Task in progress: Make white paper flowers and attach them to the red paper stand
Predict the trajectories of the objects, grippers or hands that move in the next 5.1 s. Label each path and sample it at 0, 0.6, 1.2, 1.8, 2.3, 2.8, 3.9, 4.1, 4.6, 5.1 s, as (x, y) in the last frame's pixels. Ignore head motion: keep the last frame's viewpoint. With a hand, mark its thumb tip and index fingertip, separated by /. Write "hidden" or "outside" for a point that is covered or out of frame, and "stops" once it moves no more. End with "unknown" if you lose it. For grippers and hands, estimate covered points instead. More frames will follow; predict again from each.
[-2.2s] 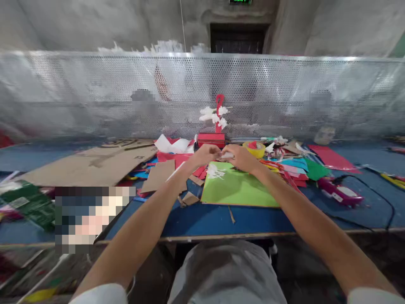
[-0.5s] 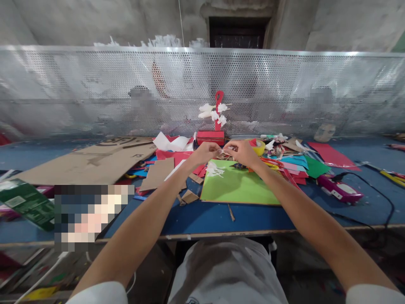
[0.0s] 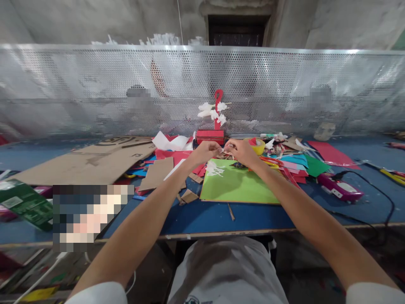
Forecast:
right hand: (225, 147)/(225, 150) (224, 145)/(232, 157) (224, 148)/(226, 151) (223, 151)/(221, 149) (225, 149)/(225, 153) (227, 147)/(227, 148) (225, 149)/(226, 148) (226, 146)/(227, 149) (224, 147)/(227, 151) (226, 143)/(231, 152)

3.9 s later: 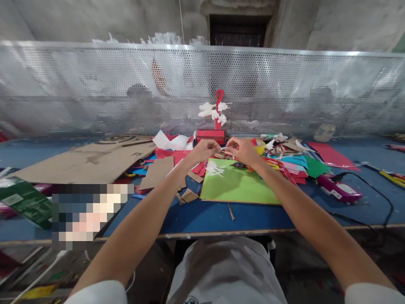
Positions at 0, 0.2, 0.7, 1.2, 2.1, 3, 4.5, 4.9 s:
small folded white paper piece: (223, 149) (223, 149) (222, 150) (222, 149) (212, 162) hidden hidden hidden
white paper strip: hidden hidden hidden hidden (185, 172) (190, 167) (223, 145) (222, 147)
left hand: (222, 149)/(220, 151) (222, 149)/(220, 152) (221, 149)/(219, 151) (222, 149)/(219, 152) (211, 165)/(212, 161) (192, 165)/(192, 164) (223, 148)/(220, 143) (222, 145)/(220, 142)
right hand: (225, 149)/(226, 148) (226, 146)/(228, 149) (225, 147)/(227, 151) (227, 143)/(231, 152) (226, 146)/(234, 155) (226, 147)/(233, 156) (225, 145)/(226, 146) (226, 145)/(225, 146)

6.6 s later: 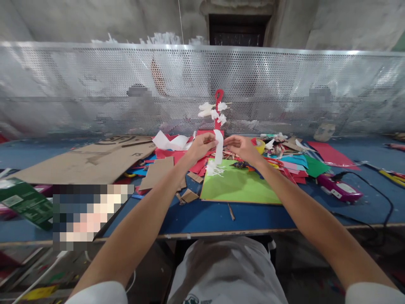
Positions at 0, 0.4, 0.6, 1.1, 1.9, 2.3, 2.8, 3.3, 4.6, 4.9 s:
left hand: (220, 143)/(216, 143) (219, 142)/(215, 143) (220, 142)/(215, 143) (220, 142)/(216, 143) (220, 142)/(216, 143) (220, 142)/(216, 143) (220, 144)/(217, 143) (223, 147)/(220, 143) (225, 146)/(221, 149) (224, 147)/(222, 149)
right hand: (227, 148)/(224, 143) (228, 140)/(229, 149) (232, 134)/(228, 147) (229, 137)/(224, 138) (227, 144)/(223, 143) (228, 147)/(224, 141) (224, 146)/(224, 147) (225, 147)/(224, 147) (226, 145)/(229, 143) (226, 146)/(227, 145)

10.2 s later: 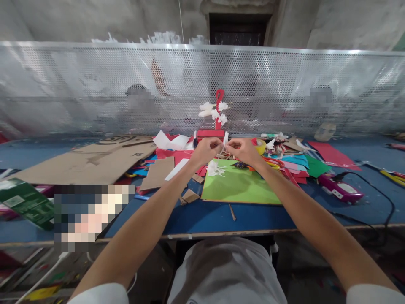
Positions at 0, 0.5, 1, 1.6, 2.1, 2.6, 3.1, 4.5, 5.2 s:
white paper strip: (225, 144) (225, 143) (225, 144) (225, 143) (224, 144) (223, 143) (223, 148) (206, 142) (210, 143)
white paper strip: hidden hidden hidden hidden hidden hidden hidden (250, 131) (245, 165)
left hand: (222, 146)/(223, 150) (223, 147)/(223, 150) (224, 144)/(223, 147) (227, 144)/(225, 148) (225, 143)/(223, 147) (223, 144)/(220, 147) (219, 143)/(216, 147) (203, 138)/(201, 137) (211, 137)/(210, 139)
right hand: (227, 148)/(226, 152) (226, 147)/(227, 149) (227, 145)/(228, 147) (227, 145)/(228, 147) (228, 144)/(229, 146) (228, 146)/(228, 147) (225, 150)/(225, 151) (257, 125)/(258, 127) (247, 158)/(248, 158)

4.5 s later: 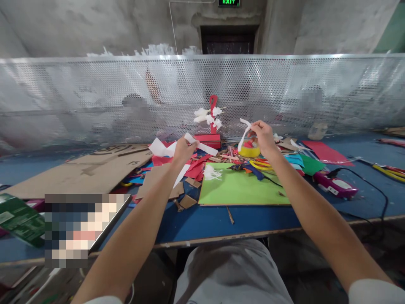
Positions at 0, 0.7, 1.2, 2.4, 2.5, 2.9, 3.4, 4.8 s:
white paper strip: (201, 146) (205, 147) (212, 143) (219, 155) (219, 155) (222, 158) (224, 156) (223, 146)
white paper strip: (244, 133) (241, 167) (242, 172) stops
left hand: (198, 142)/(196, 142) (205, 141)/(205, 143) (214, 143)/(212, 142) (218, 156)/(218, 158) (217, 156)/(217, 158) (220, 159)/(217, 159) (219, 161)/(217, 160) (224, 159)/(225, 152)
right hand: (250, 127)/(251, 129) (243, 160)/(244, 160) (219, 153)/(217, 146) (220, 155)/(222, 158) (221, 154)/(223, 155) (223, 160)/(217, 157) (222, 158)/(221, 156) (224, 148)/(226, 149)

